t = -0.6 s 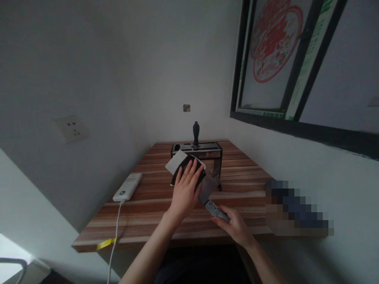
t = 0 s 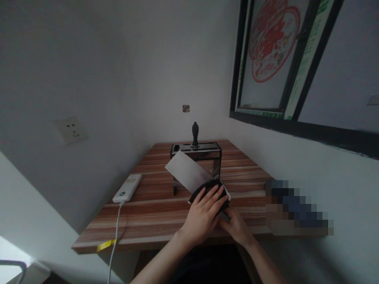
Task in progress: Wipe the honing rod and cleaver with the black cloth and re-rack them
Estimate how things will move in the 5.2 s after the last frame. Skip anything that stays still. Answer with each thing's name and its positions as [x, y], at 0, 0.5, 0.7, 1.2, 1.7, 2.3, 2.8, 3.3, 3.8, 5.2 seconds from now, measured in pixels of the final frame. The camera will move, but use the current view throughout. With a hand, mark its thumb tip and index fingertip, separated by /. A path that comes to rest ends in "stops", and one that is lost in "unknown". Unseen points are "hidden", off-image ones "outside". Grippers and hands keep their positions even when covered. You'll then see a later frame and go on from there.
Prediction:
steel cleaver: [195, 177] [196, 175] [193, 171] [193, 171] [193, 173] [199, 183] [200, 183] [196, 177] [195, 175] [200, 184]
black cloth: [210, 195] [209, 191] [205, 186] [203, 186] [205, 187] [176, 160] [179, 165] [210, 193] [208, 189] [177, 164]
left hand: [220, 213]/[228, 197] [220, 210]/[227, 194] [214, 203]/[223, 188] [213, 202]/[221, 188] [214, 206]/[223, 191] [186, 171]/[190, 157] [189, 174]/[192, 159] [220, 209]/[227, 192] [219, 206]/[225, 188] [188, 174]/[189, 158]
right hand: [215, 216]/[215, 218] [214, 216]/[211, 213] [213, 216]/[210, 213] [212, 215]/[210, 213] [213, 216]/[211, 213] [212, 218]/[211, 218] [211, 217]/[212, 218] [214, 215]/[211, 212] [214, 215]/[210, 212] [211, 218]/[212, 219]

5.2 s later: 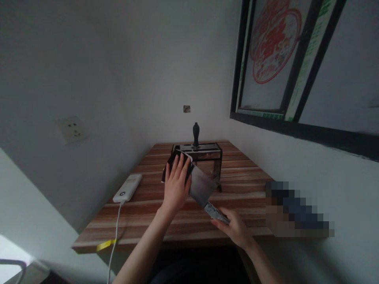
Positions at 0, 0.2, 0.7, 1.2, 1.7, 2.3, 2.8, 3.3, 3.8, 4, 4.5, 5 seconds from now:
steel cleaver: [200, 185] [205, 187] [196, 179] [195, 175] [207, 192] [191, 187] [203, 177] [247, 152] [245, 111] [230, 102] [216, 110] [210, 116]
black cloth: [178, 165] [188, 170] [212, 197] [210, 193] [194, 175] [152, 168] [154, 180] [189, 206] [194, 209] stops
left hand: [188, 174]/[190, 159] [198, 183]/[201, 167] [223, 214]/[231, 198] [220, 210]/[229, 195] [202, 189]/[210, 175] [149, 169]/[148, 155] [154, 184]/[156, 173] [188, 209]/[194, 197] [202, 223]/[212, 210] [200, 224]/[213, 213] [200, 224]/[213, 213] [203, 222]/[212, 212]
right hand: [211, 219]/[212, 220] [212, 219]/[211, 218] [214, 217]/[213, 216] [214, 216]/[212, 214] [212, 218]/[212, 218] [211, 221]/[212, 221] [221, 215]/[220, 216] [265, 188]/[265, 192] [277, 121]/[283, 116] [262, 108]/[270, 102] [237, 69]/[260, 80] [228, 75]/[250, 80]

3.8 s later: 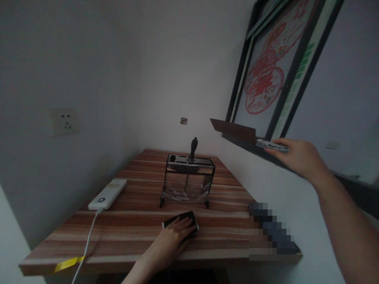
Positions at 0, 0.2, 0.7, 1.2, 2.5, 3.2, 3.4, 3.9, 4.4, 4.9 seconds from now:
steel cleaver: [241, 136] [229, 126] [218, 131] [212, 135] hidden [198, 174] stops
right hand: [265, 149]/[270, 145] [254, 136]/[260, 132] [239, 102]/[254, 114] [230, 104]/[247, 112] unknown

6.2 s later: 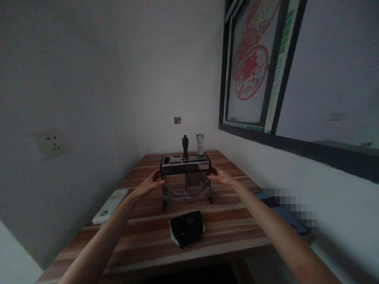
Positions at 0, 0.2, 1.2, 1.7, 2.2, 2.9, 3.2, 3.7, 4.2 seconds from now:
steel cleaver: [197, 170] [195, 170] [222, 165] [229, 167] stops
knife rack with black-handled honing rod: [186, 179] [185, 180] [214, 173] [222, 174] stops
left hand: [164, 181]/[166, 168] [166, 181]/[167, 168] [194, 173]/[192, 162] [203, 175]/[200, 163] [203, 174]/[201, 162] [205, 177]/[200, 161] [187, 178]/[186, 167] [174, 218]/[175, 217] [174, 223]/[176, 219]
right hand: [207, 178]/[203, 165] [207, 177]/[203, 165] [234, 169]/[229, 162] [241, 172]/[236, 164] [242, 172]/[237, 165] [246, 174]/[239, 165] [252, 173]/[249, 167] [202, 211]/[201, 208] [197, 217]/[197, 211]

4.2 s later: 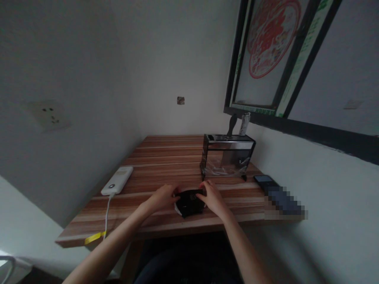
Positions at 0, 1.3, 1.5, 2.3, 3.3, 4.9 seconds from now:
black cloth: [190, 203] [235, 195] stops
left hand: [177, 198]/[179, 195] [221, 191]/[224, 185] [220, 190]/[222, 186] [188, 170]/[187, 167] [188, 173]/[188, 169] unknown
right hand: [198, 194]/[199, 189] [241, 187]/[242, 180] [247, 181]/[247, 179] [177, 175]/[183, 186] stops

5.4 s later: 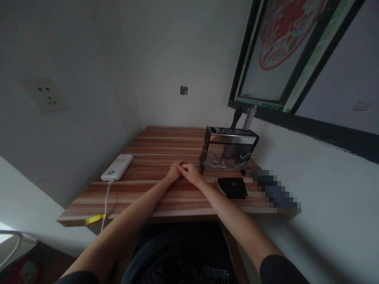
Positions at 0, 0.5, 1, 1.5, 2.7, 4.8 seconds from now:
right hand: [177, 166]/[183, 177] [177, 167]/[184, 177] [181, 188]/[184, 191] [314, 211]/[303, 205] [289, 200]/[285, 193] [177, 166]/[175, 170]

